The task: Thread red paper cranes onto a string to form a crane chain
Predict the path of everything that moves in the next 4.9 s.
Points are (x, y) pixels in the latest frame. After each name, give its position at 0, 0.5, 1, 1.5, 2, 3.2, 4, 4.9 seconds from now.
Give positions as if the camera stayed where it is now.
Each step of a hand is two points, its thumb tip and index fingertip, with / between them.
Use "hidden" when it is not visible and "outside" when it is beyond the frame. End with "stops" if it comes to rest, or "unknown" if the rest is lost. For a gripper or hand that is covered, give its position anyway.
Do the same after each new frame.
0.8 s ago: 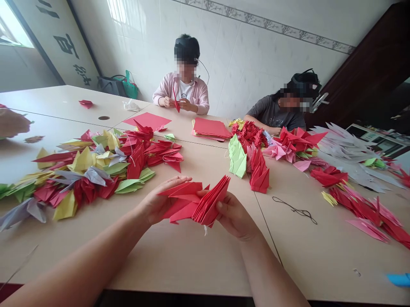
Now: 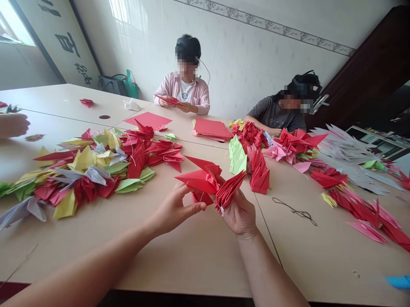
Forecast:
string of red paper cranes: (211, 185) (209, 188) (203, 184) (205, 182) (203, 189) (205, 196) (209, 208) (196, 186)
left hand: (207, 205)/(207, 195) (195, 186)/(201, 185) (183, 173)/(189, 175) (188, 177)/(192, 175) (204, 197)/(203, 190) (184, 173)/(185, 178) (205, 205)/(205, 196) (190, 180)/(187, 175)
right hand: (233, 187)/(221, 177) (228, 187)/(221, 179) (224, 185)/(217, 183) (226, 181)/(223, 176) (210, 192)/(210, 185) (221, 204)/(218, 209) (222, 205)/(214, 211) (210, 190)/(209, 180)

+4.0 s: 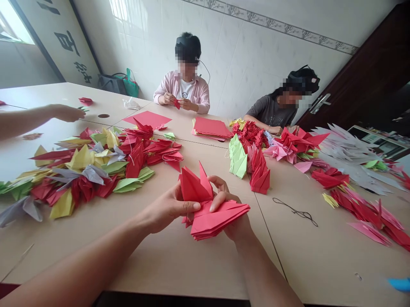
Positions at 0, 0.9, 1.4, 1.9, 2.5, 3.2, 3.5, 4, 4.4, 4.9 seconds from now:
string of red paper cranes: (208, 209) (195, 186) (194, 190) (196, 193) (199, 194) (202, 194) (211, 189) (216, 188) stops
left hand: (203, 206)/(204, 196) (189, 180)/(186, 175) (196, 185)/(192, 183) (197, 191)/(197, 191) (197, 190)/(196, 202) (199, 191)/(205, 192) (197, 189)/(198, 182) (194, 186)/(194, 187) (193, 185)/(193, 187) (197, 186)/(195, 190)
right hand: (221, 206)/(212, 212) (209, 190)/(208, 180) (203, 203)/(204, 196) (206, 197)/(205, 193) (205, 195)/(202, 189) (209, 192)/(206, 188) (221, 182)/(218, 178) (227, 178)/(225, 176) stops

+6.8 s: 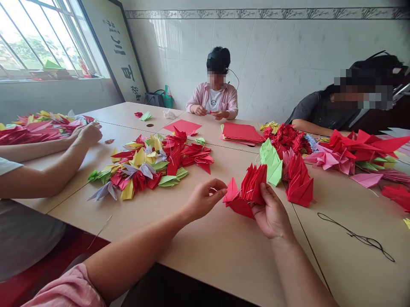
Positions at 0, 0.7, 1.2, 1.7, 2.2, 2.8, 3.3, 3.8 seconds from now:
string of red paper cranes: (247, 191) (247, 192) (245, 183) (241, 186) (239, 188) (229, 191) (232, 191) (232, 184)
left hand: (229, 190)/(228, 190) (236, 209)/(237, 194) (217, 183)/(226, 183) (221, 185)/(224, 182) (222, 192)/(229, 189) (227, 189)/(230, 188) (233, 188)/(231, 188) (236, 192)/(239, 183)
right hand: (262, 181)/(257, 179) (261, 180)/(255, 177) (265, 181)/(259, 171) (256, 183)/(247, 175) (252, 186)/(243, 180) (236, 195)/(234, 186) (238, 192)/(238, 187) (236, 185)/(237, 181)

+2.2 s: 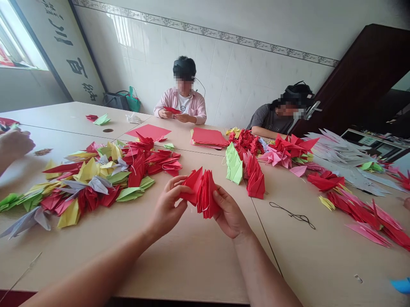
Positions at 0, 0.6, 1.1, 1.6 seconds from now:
string of red paper cranes: (203, 193) (194, 197) (197, 196) (197, 190)
left hand: (188, 200)/(194, 196) (193, 195)/(196, 194) (198, 193)/(197, 193) (200, 197)/(204, 188)
right hand: (214, 189)/(207, 185) (200, 201)/(199, 192) (202, 197)/(203, 192) (201, 191)/(203, 186)

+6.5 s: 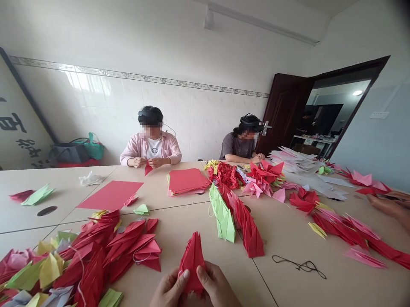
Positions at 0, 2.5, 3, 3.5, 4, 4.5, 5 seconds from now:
string of red paper cranes: (192, 260) (196, 251) (196, 248) (203, 242) (192, 261) (193, 260) (196, 256)
right hand: (197, 264)/(189, 278) (199, 253)/(196, 264) (198, 251)/(196, 263) (204, 245)/(202, 257) (197, 263)/(193, 280) (195, 265)/(197, 279) (196, 266)/(196, 255)

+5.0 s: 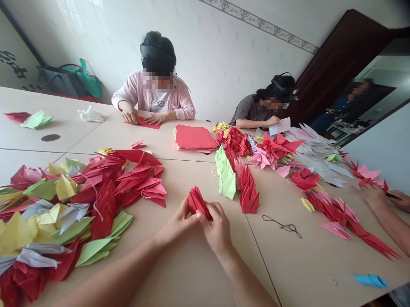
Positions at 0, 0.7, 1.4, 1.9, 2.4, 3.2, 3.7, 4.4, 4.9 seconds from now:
string of red paper cranes: (198, 204) (189, 208) (190, 201) (190, 198) (193, 198) (189, 201) (189, 199) (193, 201) (196, 204)
left hand: (201, 212)/(200, 195) (195, 209)/(199, 204) (185, 195)/(191, 194) (179, 193)/(188, 189) (181, 193)/(191, 192) (184, 199)/(191, 194) (185, 196)/(192, 192) (186, 195)/(191, 195) (191, 199)/(196, 201)
right hand: (198, 212)/(197, 203) (195, 216)/(196, 202) (211, 205)/(207, 196) (215, 202)/(211, 193) (225, 200)/(223, 192) (212, 209)/(214, 194) (209, 211)/(209, 197) (215, 201)/(211, 199) (223, 200)/(223, 195)

